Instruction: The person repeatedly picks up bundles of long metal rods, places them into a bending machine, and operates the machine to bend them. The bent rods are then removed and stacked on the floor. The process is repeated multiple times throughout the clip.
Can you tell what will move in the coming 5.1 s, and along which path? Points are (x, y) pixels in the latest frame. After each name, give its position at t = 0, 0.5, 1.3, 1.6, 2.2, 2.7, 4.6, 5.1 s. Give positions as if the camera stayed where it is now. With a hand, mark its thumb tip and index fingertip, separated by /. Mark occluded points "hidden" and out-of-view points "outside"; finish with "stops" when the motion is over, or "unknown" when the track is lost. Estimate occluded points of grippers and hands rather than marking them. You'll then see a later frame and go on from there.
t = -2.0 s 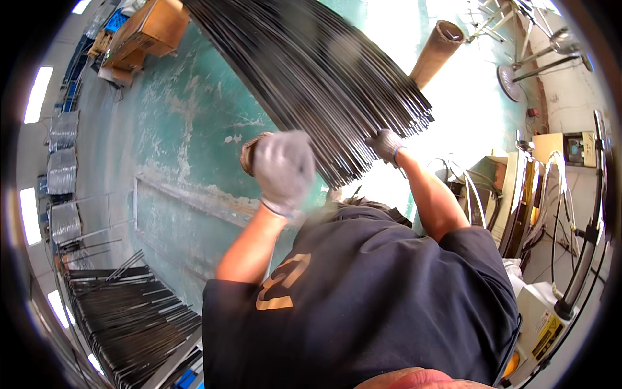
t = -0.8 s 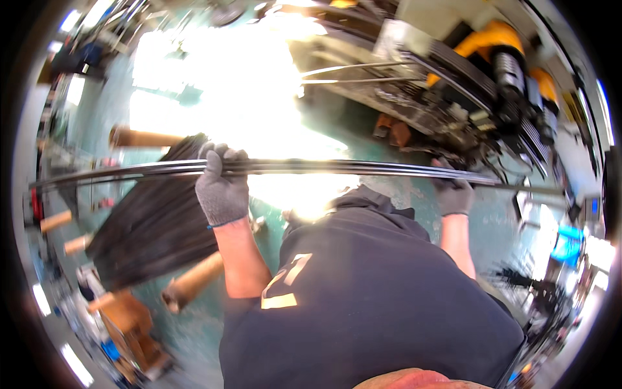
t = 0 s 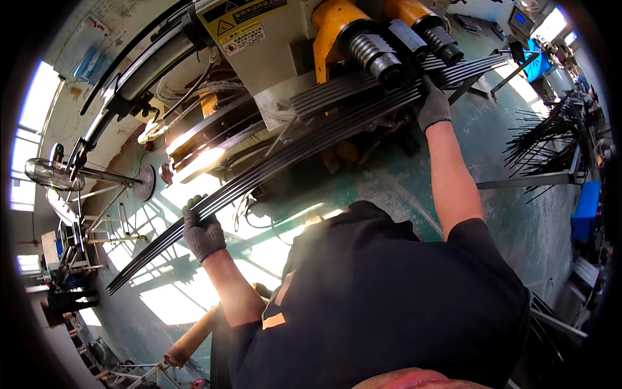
bundle of long black metal rods: (330, 131) (339, 105) (341, 94) (331, 97) (330, 99) (289, 119) (322, 126) (342, 88)
left hand: (183, 211)/(189, 203) (217, 150)/(225, 142) (202, 152)/(208, 146) (197, 157)/(203, 144) (235, 132)/(245, 124) (152, 203)/(157, 186) (245, 184)/(244, 180) (205, 161)/(215, 149)
right hand: (424, 79)/(422, 75) (421, 63)/(413, 65) (409, 59)/(403, 68) (417, 84)/(416, 84) (416, 122)/(415, 125) (415, 157)/(410, 166) (389, 157)/(392, 156) (426, 99)/(423, 96)

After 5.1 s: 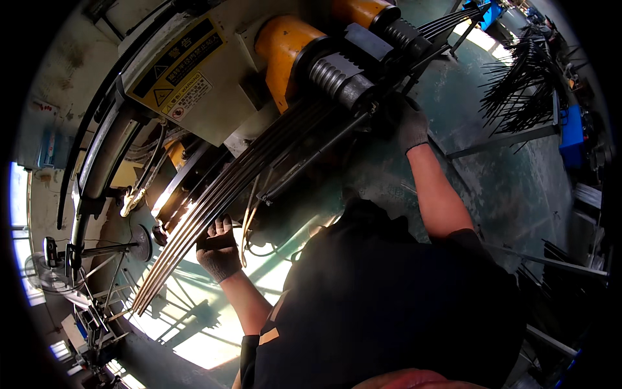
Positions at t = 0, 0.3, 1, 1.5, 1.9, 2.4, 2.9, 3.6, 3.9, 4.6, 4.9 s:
bundle of long black metal rods: (311, 115) (320, 107) (369, 73) (400, 77) (400, 78) (393, 81) (399, 75) (391, 75) (391, 71) (383, 74) (391, 76)
left hand: (196, 231)/(201, 214) (184, 242)/(181, 219) (65, 200)/(66, 180) outside outside outside unknown
right hand: (400, 98)/(395, 95) (392, 60)/(380, 61) (370, 53)/(367, 52) (372, 51)/(369, 53) (371, 52)/(368, 54) (371, 53)/(367, 54) (372, 52)/(367, 56) (368, 65)/(363, 69) (365, 65)/(358, 69) (359, 73)/(353, 73) (359, 74)/(351, 73)

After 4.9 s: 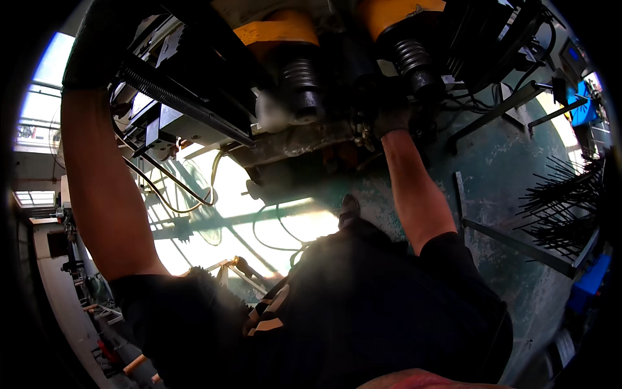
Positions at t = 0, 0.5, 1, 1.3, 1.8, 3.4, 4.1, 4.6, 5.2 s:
bundle of long black metal rods: (367, 103) (491, 243) (579, 278) (580, 255) hidden hidden hidden hidden hidden
left hand: outside (151, 206)/(152, 173) (441, 251)/(443, 241) (471, 230)/(468, 216) (349, 290)/(341, 282) (222, 383)/(221, 383) (216, 383)/(214, 383) (225, 339)/(227, 335) (210, 343)/(210, 341)
right hand: (377, 89)/(371, 85) (489, 209)/(488, 206) (584, 270)/(585, 271) (594, 238)/(593, 242) (447, 225)/(448, 220) (232, 312)/(229, 303) (219, 322)/(224, 316) (259, 290)/(258, 281) (343, 236)/(348, 234)

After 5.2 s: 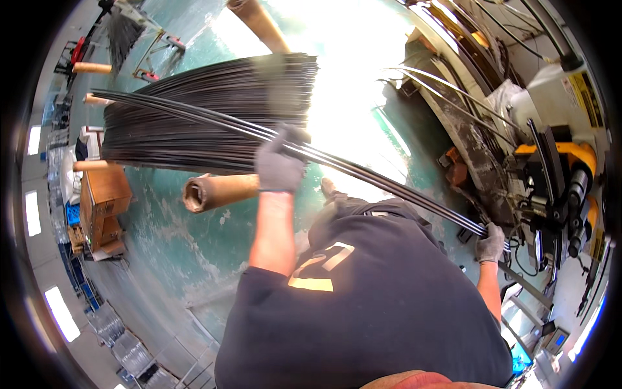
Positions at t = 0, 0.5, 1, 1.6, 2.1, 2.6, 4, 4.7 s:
bundle of long black metal rods: (306, 152) (441, 152) (491, 153) (517, 163) (519, 156) (504, 129) (521, 129) (517, 95)
left hand: (279, 129)/(282, 126) (491, 132)/(494, 114) (518, 78)/(524, 76) (480, 29)/(483, 38) (505, 63)/(508, 73) (491, 60)/(499, 57) (500, 60)/(506, 69) outside
right hand: (483, 226)/(488, 230) (508, 236)/(509, 225) (541, 236)/(541, 235) (562, 232)/(560, 230) (559, 219)/(555, 216) (551, 207)/(547, 210) (493, 225)/(490, 230) (469, 200)/(467, 206)

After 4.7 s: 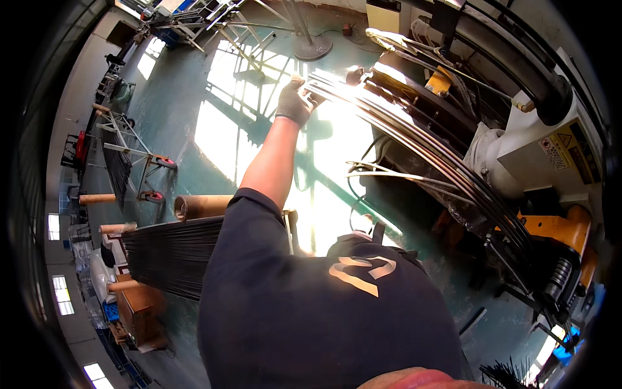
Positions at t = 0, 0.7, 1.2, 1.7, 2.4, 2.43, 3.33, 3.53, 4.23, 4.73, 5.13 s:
bundle of long black metal rods: (481, 194) (499, 222) (495, 223) (480, 251) (508, 223) (508, 223) (542, 250) stops
left hand: (294, 75)/(308, 78) (319, 82)/(324, 74) (286, 70)/(303, 74) (395, 210)/(391, 203) (409, 197)/(409, 195) (411, 187)/(412, 189) (502, 119)/(503, 105) (561, 85)/(550, 75) unknown
right hand: (452, 289)/(453, 292) (433, 303)/(428, 307) (433, 291)/(436, 293) (460, 283)/(461, 284) (443, 318)/(439, 318) (445, 319)/(441, 319) (551, 300)/(551, 290) (560, 293)/(559, 284) (564, 282)/(564, 281) (564, 279)/(563, 278) (563, 284)/(563, 280)

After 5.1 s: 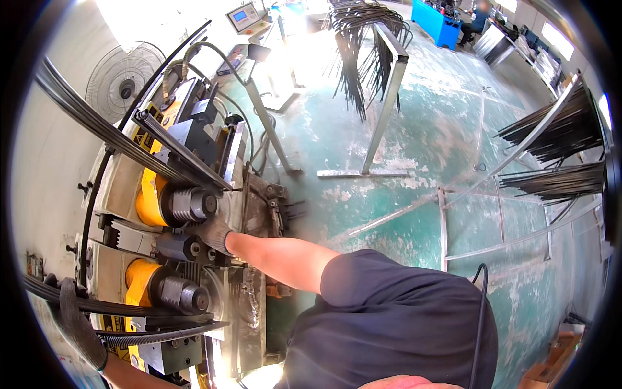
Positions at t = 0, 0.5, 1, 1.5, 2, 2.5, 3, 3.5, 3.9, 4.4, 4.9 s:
bundle of long black metal rods: (204, 248) (205, 253) (213, 261) (220, 262) (223, 259) (219, 259) (396, 123) (395, 45) hidden hidden hidden
left hand: (64, 282)/(56, 274) (62, 286)/(57, 279) (50, 304)/(48, 294) (58, 319)/(56, 308) (68, 333)/(57, 309) (70, 351)/(60, 332) (294, 315)/(273, 305) (361, 176)/(351, 175) (365, 209)/(356, 212) outside outside
right hand: (188, 232)/(191, 221) (186, 231)/(191, 224) (199, 236)/(201, 233) (203, 241)/(197, 239) (210, 237)/(202, 236) (217, 242)/(215, 237) (387, 100)/(388, 103) (393, 37)/(396, 40) (377, 97)/(376, 92) (354, 253)/(346, 248) (392, 384)/outside

